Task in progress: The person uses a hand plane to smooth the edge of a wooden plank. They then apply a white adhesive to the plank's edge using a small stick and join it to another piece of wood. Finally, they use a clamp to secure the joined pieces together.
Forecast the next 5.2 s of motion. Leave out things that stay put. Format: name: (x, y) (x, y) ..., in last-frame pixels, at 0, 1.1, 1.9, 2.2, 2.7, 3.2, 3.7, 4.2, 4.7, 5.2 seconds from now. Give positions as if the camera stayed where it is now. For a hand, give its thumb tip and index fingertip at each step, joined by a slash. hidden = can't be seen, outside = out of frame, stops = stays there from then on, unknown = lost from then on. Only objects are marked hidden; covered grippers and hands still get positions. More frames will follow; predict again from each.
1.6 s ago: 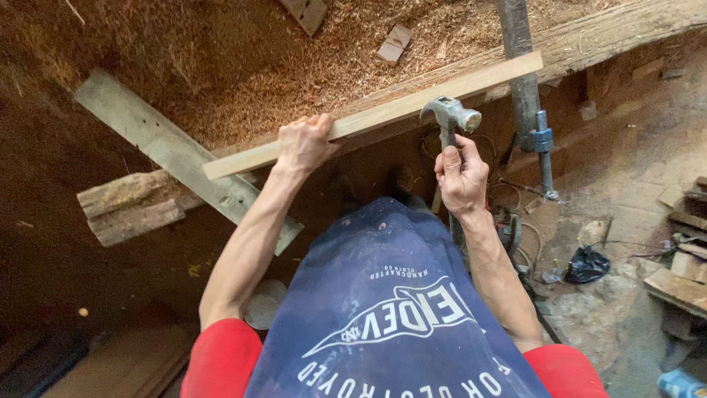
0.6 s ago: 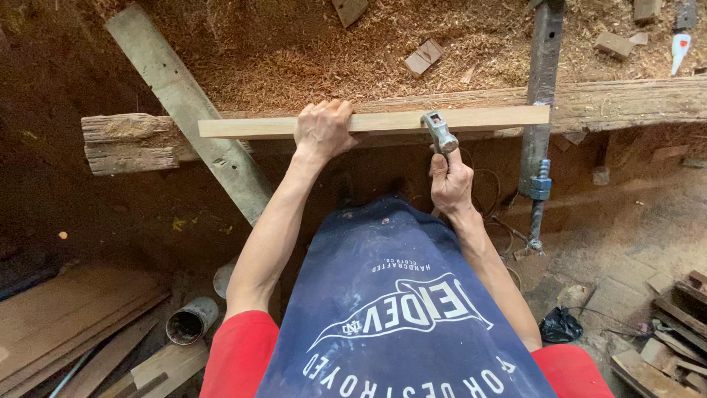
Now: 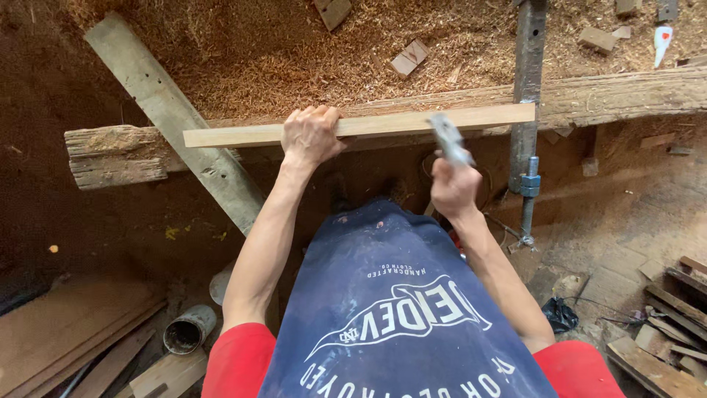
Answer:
claw hammer: (451, 149) (519, 129) (518, 145) (449, 148) (374, 138) (357, 149) (332, 148) (283, 150) (253, 154) (228, 158)
wide pale wooden plank: (362, 127) (362, 130) (355, 133) (361, 130) (356, 132) (370, 137) (358, 139) (355, 144) (341, 144) (352, 143)
left hand: (349, 138)/(334, 121) (346, 123)/(332, 128) (350, 145)/(330, 130) (353, 144)/(332, 126) (326, 147)/(313, 127) (307, 139)/(307, 125) (245, 144)/(207, 119) (259, 151)/(219, 134) (252, 155)/(208, 138) (246, 157)/(213, 137)
right hand: (439, 160)/(438, 152) (515, 144)/(511, 150) (487, 157)/(484, 160) (431, 157)/(425, 157) (373, 157)/(372, 151) (343, 160)/(350, 162) (317, 166)/(326, 172) (281, 163)/(294, 160) (246, 179)/(249, 168) (226, 171)/(243, 171)

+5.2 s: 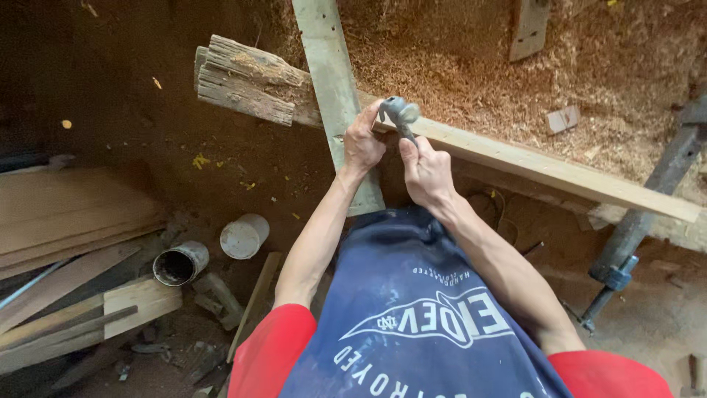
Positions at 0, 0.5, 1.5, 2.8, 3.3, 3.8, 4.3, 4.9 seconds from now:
claw hammer: (404, 127) (457, 149) (550, 188) (609, 205) (628, 195) (685, 221) (623, 201) (671, 221)
wide pale wooden plank: (536, 166) (549, 161) (557, 156) (585, 166) (574, 169) (602, 173) (611, 174) (617, 175)
left hand: (396, 129)/(384, 97) (399, 131)/(383, 102) (419, 140)/(426, 117) (452, 139)/(439, 123) (467, 153)/(457, 128) (528, 161)/(517, 143) (531, 165)/(521, 144) (528, 168)/(521, 147)
right hand: (402, 140)/(405, 145) (443, 160)/(438, 158) (535, 192)/(527, 186) (600, 211)/(590, 198) (627, 206)/(601, 216) (666, 230)/(639, 232) (618, 206)/(606, 199) (659, 232)/(632, 225)

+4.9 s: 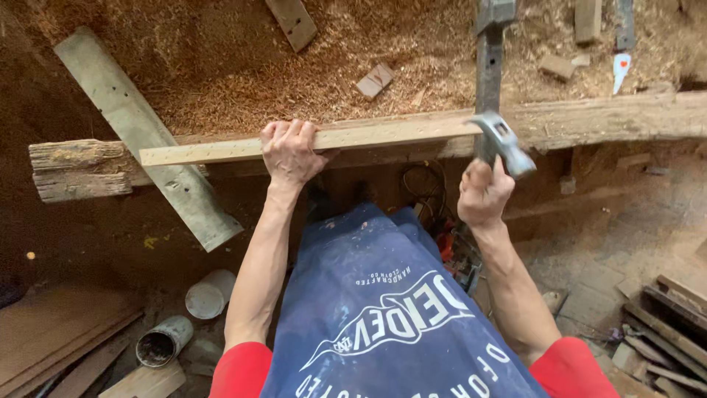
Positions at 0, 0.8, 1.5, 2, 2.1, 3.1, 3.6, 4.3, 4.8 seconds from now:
claw hammer: (493, 147) (474, 170) (375, 206) (337, 202) (333, 204) (391, 187) (343, 176) (330, 175) (302, 175)
wide pale wooden plank: (320, 140) (306, 157) (172, 71) stops
gray-green plank with orange-brown edge: (146, 136) (146, 136) (146, 136) (165, 189) (173, 193) (301, 163) (319, 155) (313, 158) (304, 164)
left hand: (340, 149)/(314, 133) (353, 137)/(331, 120) (197, 175)/(119, 182) (195, 220)/(175, 199) (202, 226)/(176, 202) (277, 161)/(267, 161) (287, 152)/(291, 151) (288, 155)/(290, 152) (249, 167)/(256, 161)
right hand: (478, 165)/(469, 165) (467, 180)/(452, 190) (370, 214)/(380, 227) (331, 211)/(348, 214) (328, 213)/(343, 213) (383, 199)/(385, 195) (339, 190)/(339, 192) (322, 179)/(333, 178) (297, 184)/(313, 189)

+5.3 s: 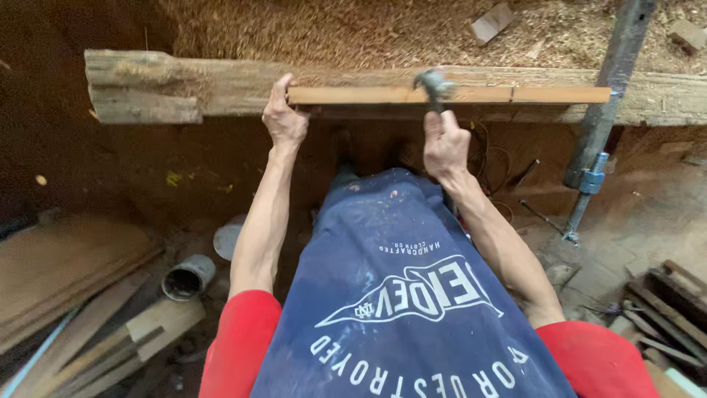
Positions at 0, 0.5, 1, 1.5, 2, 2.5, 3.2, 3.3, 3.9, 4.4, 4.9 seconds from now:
claw hammer: (435, 102) (410, 113) (371, 109) (335, 109) (336, 105) (404, 117) (494, 106) (516, 115) (442, 112) (487, 107) (476, 108)
gray-green plank with orange-brown edge: (451, 96) (449, 107) (436, 107) (439, 103) (444, 104) (457, 100) (445, 99) (413, 99) (391, 103) stops
left hand: (319, 100)/(291, 78) (315, 102)/(303, 88) (309, 107)/(305, 90) (305, 109)/(307, 89) (303, 108)/(305, 91) (316, 111)/(309, 95) (367, 101)/(372, 102) (347, 107)/(349, 97) (378, 106)/(380, 92) (375, 99)/(381, 94) (373, 95)/(376, 92)
right hand: (429, 116)/(435, 129) (397, 120)/(401, 122) (365, 125)/(370, 115) (327, 122)/(331, 109) (336, 123)/(339, 124) (393, 126)/(401, 127) (489, 120)/(476, 121) (506, 133)/(494, 120) (437, 118)/(441, 130) (474, 121)/(473, 102) (468, 111)/(470, 122)

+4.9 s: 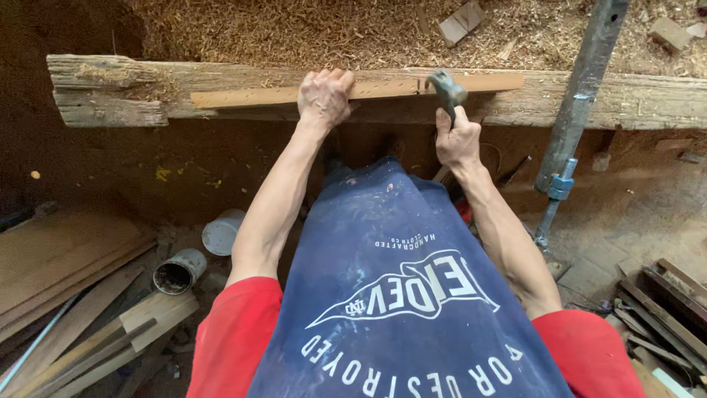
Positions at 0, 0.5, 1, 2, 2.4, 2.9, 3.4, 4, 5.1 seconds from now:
claw hammer: (447, 102) (506, 102) (484, 103) (531, 100) (489, 116) (435, 105) (413, 114) (409, 96) (366, 93)
gray-green plank with orange-brown edge: (360, 92) (360, 93) (368, 90) (362, 96) (358, 98) (360, 101) (356, 101) (349, 103) (352, 116)
left hand: (345, 89)/(347, 86) (345, 90)/(349, 81) (352, 96)/(350, 84) (347, 90)/(348, 90) (348, 96)/(347, 94) (345, 93)/(346, 92) (344, 96)/(346, 97) (285, 99)/(265, 82) (234, 104)/(219, 92)
right hand: (438, 105)/(444, 115) (495, 114)/(488, 107) (494, 104)/(496, 108) (529, 118)/(519, 120) (477, 126)/(480, 119) (425, 114)/(432, 118) (391, 119)/(400, 122) (366, 123)/(376, 129) (302, 123)/(314, 128)

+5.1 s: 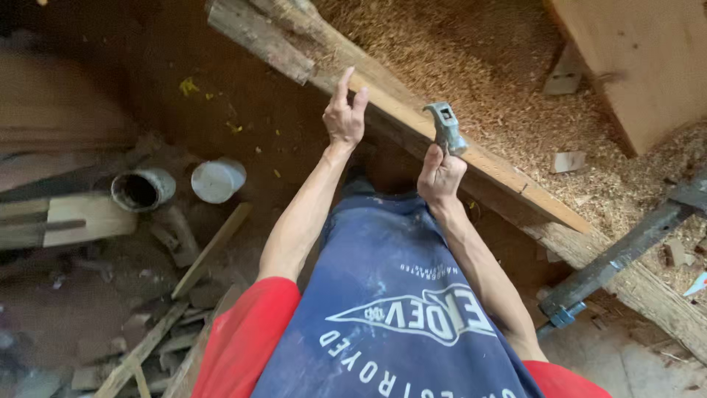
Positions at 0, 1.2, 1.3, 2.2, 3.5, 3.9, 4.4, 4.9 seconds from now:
claw hammer: (445, 136) (415, 103) (419, 101) (510, 117) (540, 126) stops
wide pale wooden plank: (638, 61) (638, 61) (638, 61) (638, 61) (613, 69) (615, 173) (593, 201) (624, 262)
gray-green plank with orange-brown edge: (464, 160) (472, 154) (474, 153) (458, 164) (423, 142) (440, 140) stops
left hand: (363, 86)/(349, 65) (355, 84)/(355, 68) (355, 84)/(355, 68) (362, 104)/(343, 87) (473, 184)/(454, 172) (513, 172)/(489, 151) (562, 159)/(590, 104) (615, 222)/(595, 183)
right hand: (433, 146)/(427, 152) (403, 114)/(404, 112) (401, 112)/(401, 122) (512, 129)/(521, 139) (647, 180)/(664, 165) (624, 269)/(649, 251) (636, 322)/(662, 304) (699, 338)/(688, 326)

